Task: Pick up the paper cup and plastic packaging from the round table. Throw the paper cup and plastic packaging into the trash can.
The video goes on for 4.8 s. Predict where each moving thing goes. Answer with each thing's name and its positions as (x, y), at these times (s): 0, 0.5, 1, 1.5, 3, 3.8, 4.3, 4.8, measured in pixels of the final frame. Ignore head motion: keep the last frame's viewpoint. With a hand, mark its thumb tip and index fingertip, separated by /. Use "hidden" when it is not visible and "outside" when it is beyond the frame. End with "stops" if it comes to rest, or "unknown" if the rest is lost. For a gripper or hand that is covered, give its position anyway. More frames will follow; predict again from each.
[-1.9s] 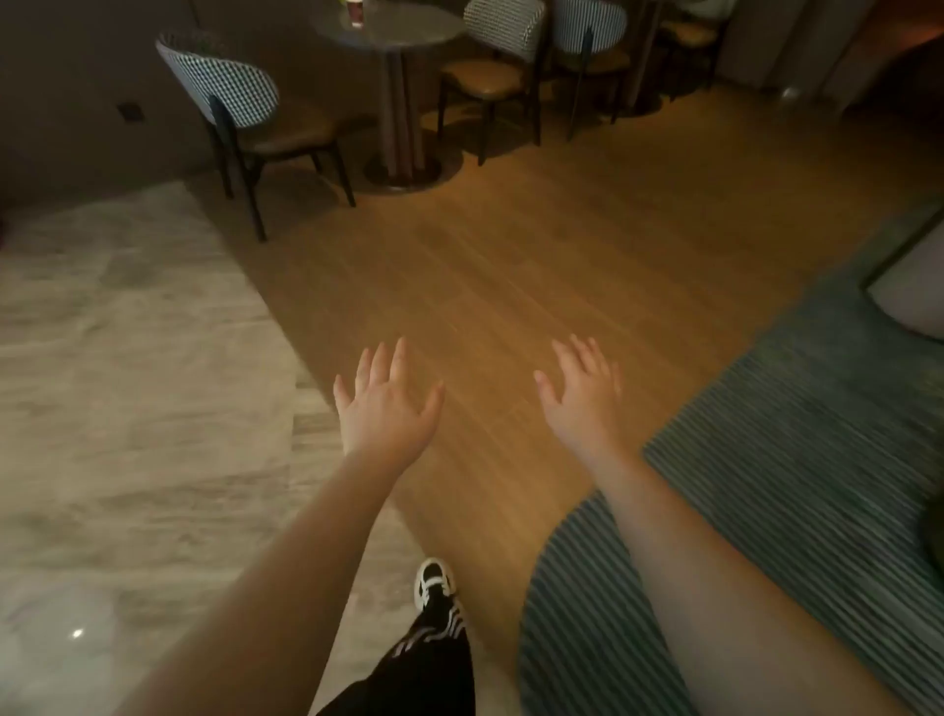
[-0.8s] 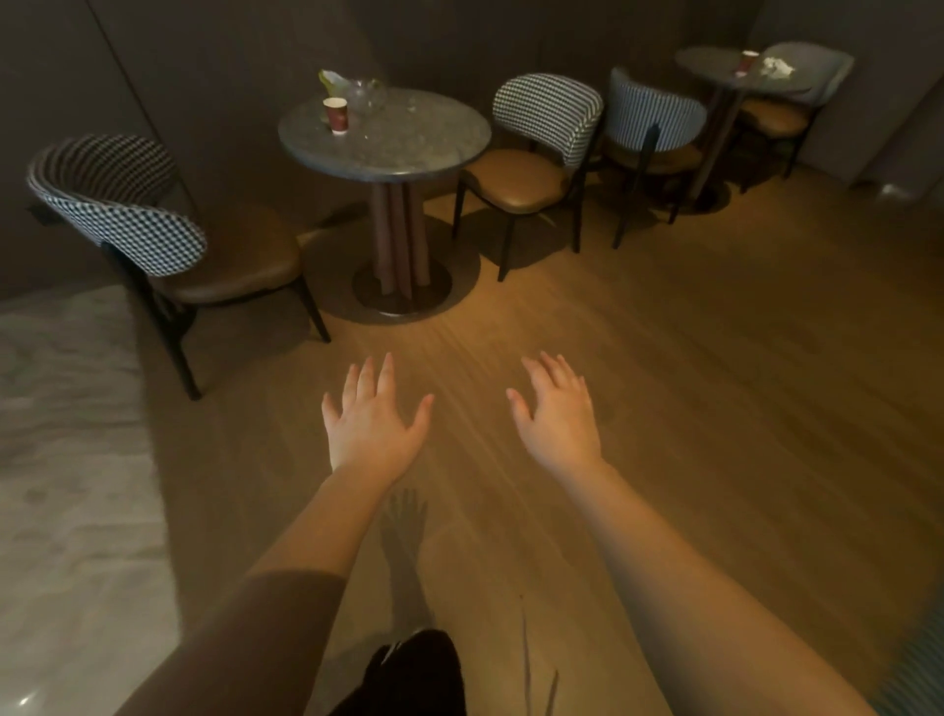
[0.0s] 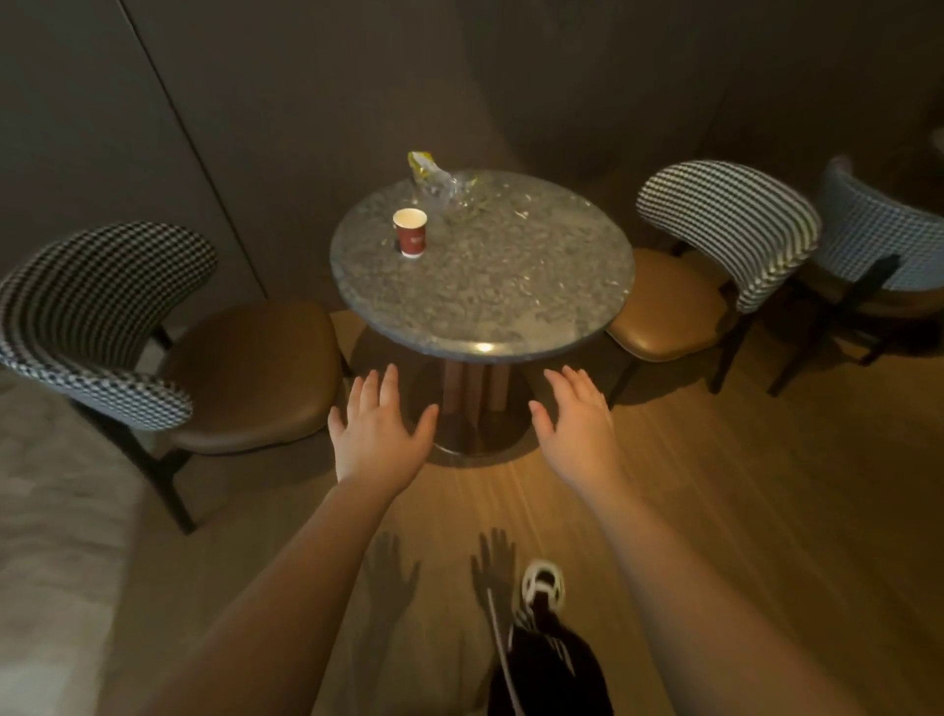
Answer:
red paper cup: (410, 232) (410, 232) (412, 225) (383, 213) (463, 186) (747, 458) outside hidden
clear and yellow plastic wrapper: (438, 180) (438, 180) (438, 180) (441, 176) (524, 182) (833, 558) hidden hidden
left hand: (430, 404)/(389, 362) (440, 227)/(410, 219) (433, 223)/(393, 196) (406, 209)/(373, 187) (478, 189)/(456, 161) (736, 469)/(791, 431) outside unknown
right hand: (536, 399)/(549, 368) (506, 213)/(508, 200) (474, 193)/(473, 180) (440, 198)/(442, 183) (531, 188)/(536, 185) (777, 571)/(783, 580) outside unknown

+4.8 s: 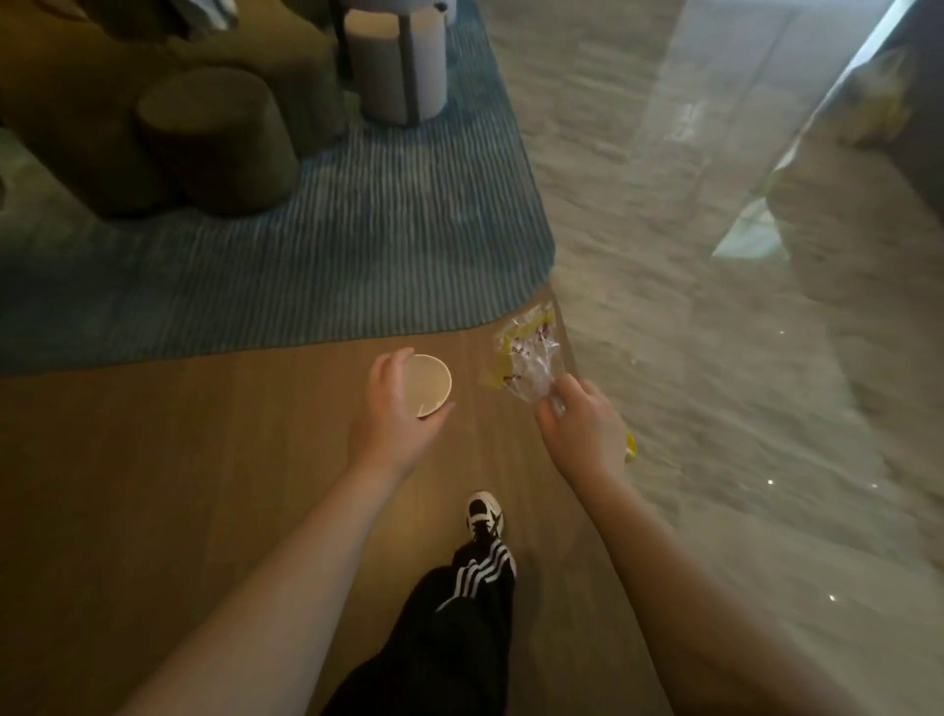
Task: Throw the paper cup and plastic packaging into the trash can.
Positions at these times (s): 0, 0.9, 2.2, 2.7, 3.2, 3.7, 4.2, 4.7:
red paper cup: (425, 385) (563, 131) (512, 0) outside outside (431, 37) stops
clear and yellow plastic wrapper: (535, 362) (665, 41) outside outside outside outside outside outside
left hand: (449, 404)/(412, 351) (615, 57)/(593, 34) outside outside outside outside outside outside
right hand: (547, 399)/(556, 405) (671, 60)/(674, 64) outside outside outside outside outside outside

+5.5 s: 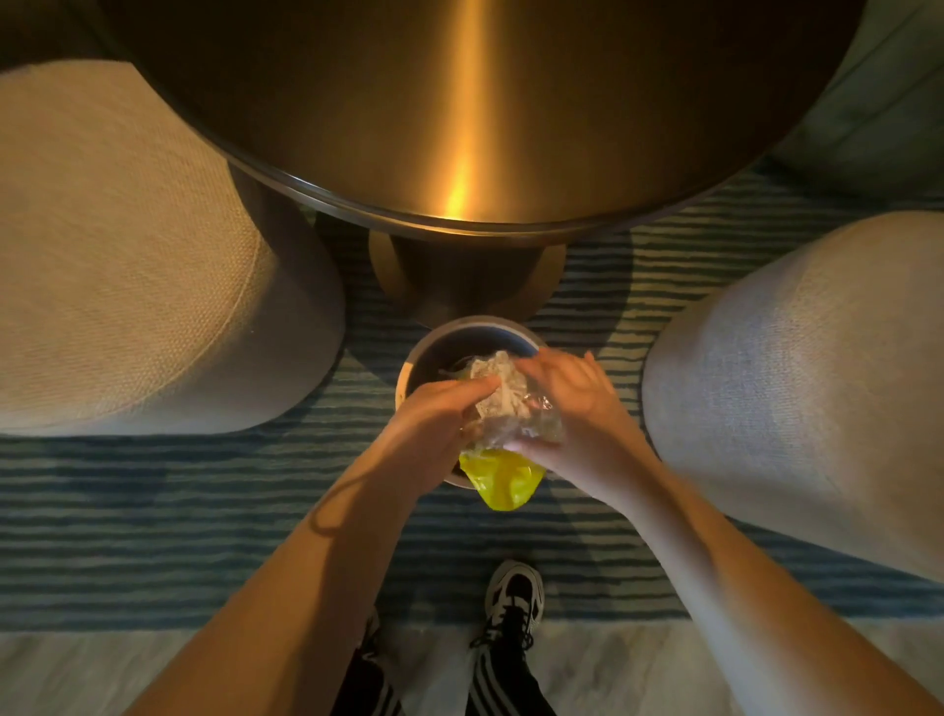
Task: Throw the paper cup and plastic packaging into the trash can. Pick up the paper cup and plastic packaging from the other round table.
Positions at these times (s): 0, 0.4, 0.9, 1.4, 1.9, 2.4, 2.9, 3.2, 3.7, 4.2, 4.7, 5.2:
clear and yellow plastic wrapper: (504, 425) (506, 434) (515, 409) (476, 407) (472, 428) hidden hidden hidden hidden hidden hidden hidden
left hand: (500, 379)/(515, 393) (504, 467)/(500, 369) (427, 412)/(413, 365) (400, 449)/(372, 402) (317, 489)/(248, 415) unknown
right hand: (500, 443)/(510, 355) (500, 398)/(502, 389) (538, 400)/(528, 400) (478, 422)/(496, 376) (494, 476)/(525, 388) outside unknown

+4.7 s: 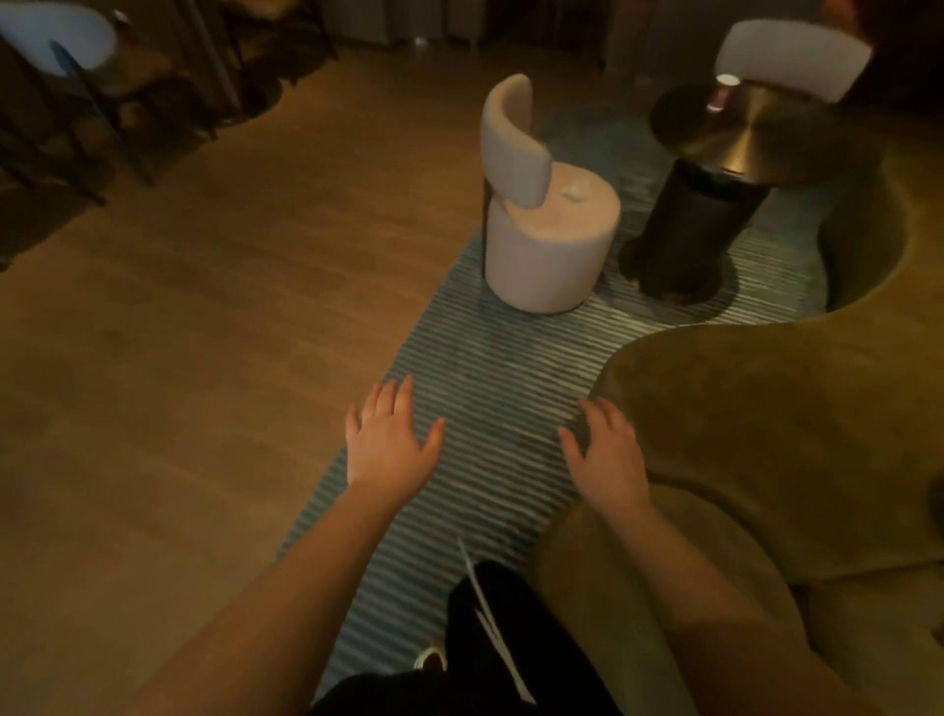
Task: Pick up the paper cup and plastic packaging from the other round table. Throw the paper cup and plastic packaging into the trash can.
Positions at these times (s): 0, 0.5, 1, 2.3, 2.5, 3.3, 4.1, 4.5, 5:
small crumpled clear plastic packaging: (575, 192) (575, 192) (575, 192) (644, 97) (671, 81) (636, 34) (466, 119) (375, 230) (272, 437)
red paper cup: (723, 93) (723, 93) (723, 93) (723, 93) (723, 93) (671, 50) (461, 83) (335, 195) (163, 398)
left hand: (438, 417)/(402, 380) (546, 192)/(526, 173) (611, 113)/(598, 97) (646, 94)/(642, 100) (675, 75)/(668, 87) (640, 32)/(633, 36) (469, 115)/(461, 98) (365, 213)/(360, 208) (257, 422)/(244, 440)
right hand: (564, 426)/(582, 401) (628, 221)/(643, 213) (676, 137)/(690, 134) (684, 95)/(690, 88) (712, 69)/(733, 53) (669, 40)/(671, 30) (466, 87)/(438, 71) (349, 195)/(306, 189) (185, 389)/(122, 415)

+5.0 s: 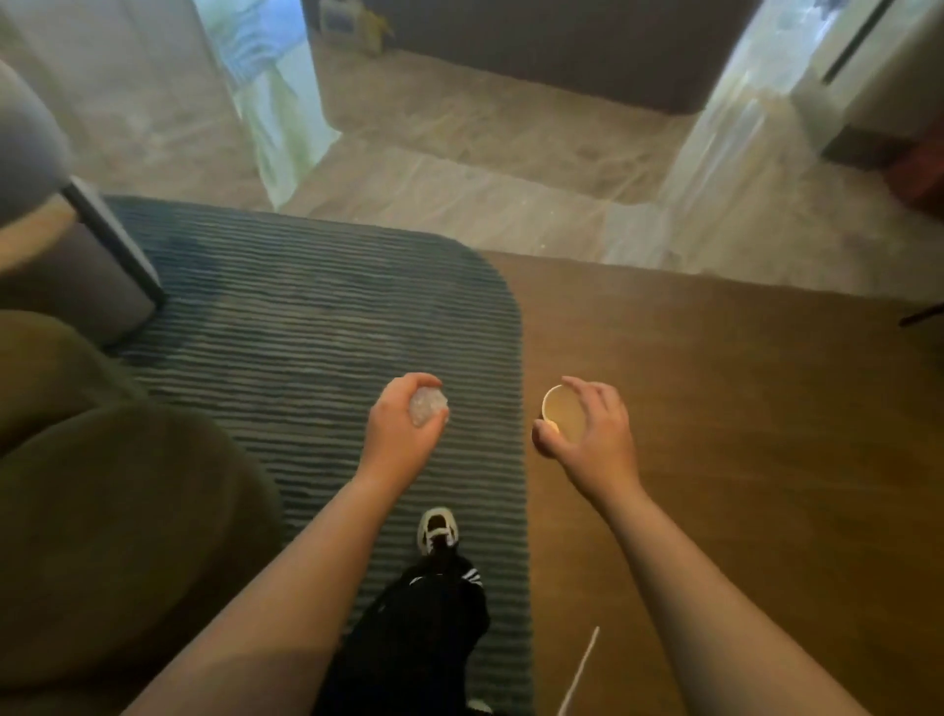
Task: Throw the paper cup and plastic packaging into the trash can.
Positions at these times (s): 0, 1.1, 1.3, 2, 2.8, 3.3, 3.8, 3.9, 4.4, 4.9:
small crumpled clear plastic packaging: (428, 404) (250, 105) (213, 74) (31, 26) outside outside outside outside stops
red paper cup: (561, 415) (323, 60) (284, 16) outside outside outside outside outside outside hidden
left hand: (446, 409)/(441, 384) (257, 68)/(248, 64) (218, 31)/(207, 29) outside outside outside outside outside outside outside
right hand: (536, 416)/(561, 374) (313, 59)/(311, 46) (274, 15)/(269, 5) outside outside outside outside outside outside outside

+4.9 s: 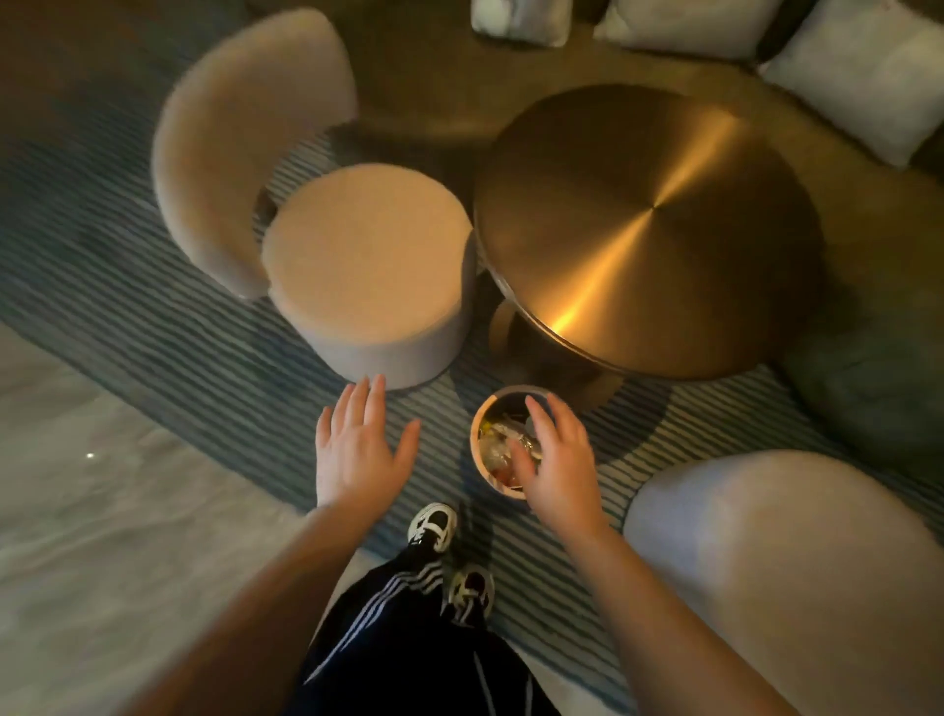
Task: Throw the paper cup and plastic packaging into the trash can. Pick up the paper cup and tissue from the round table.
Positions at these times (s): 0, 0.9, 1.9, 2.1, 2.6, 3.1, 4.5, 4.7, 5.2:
left hand: (415, 417)/(375, 373) outside outside outside outside outside outside outside outside
right hand: (512, 438)/(530, 399) outside/(0, 192) outside outside outside outside outside outside outside

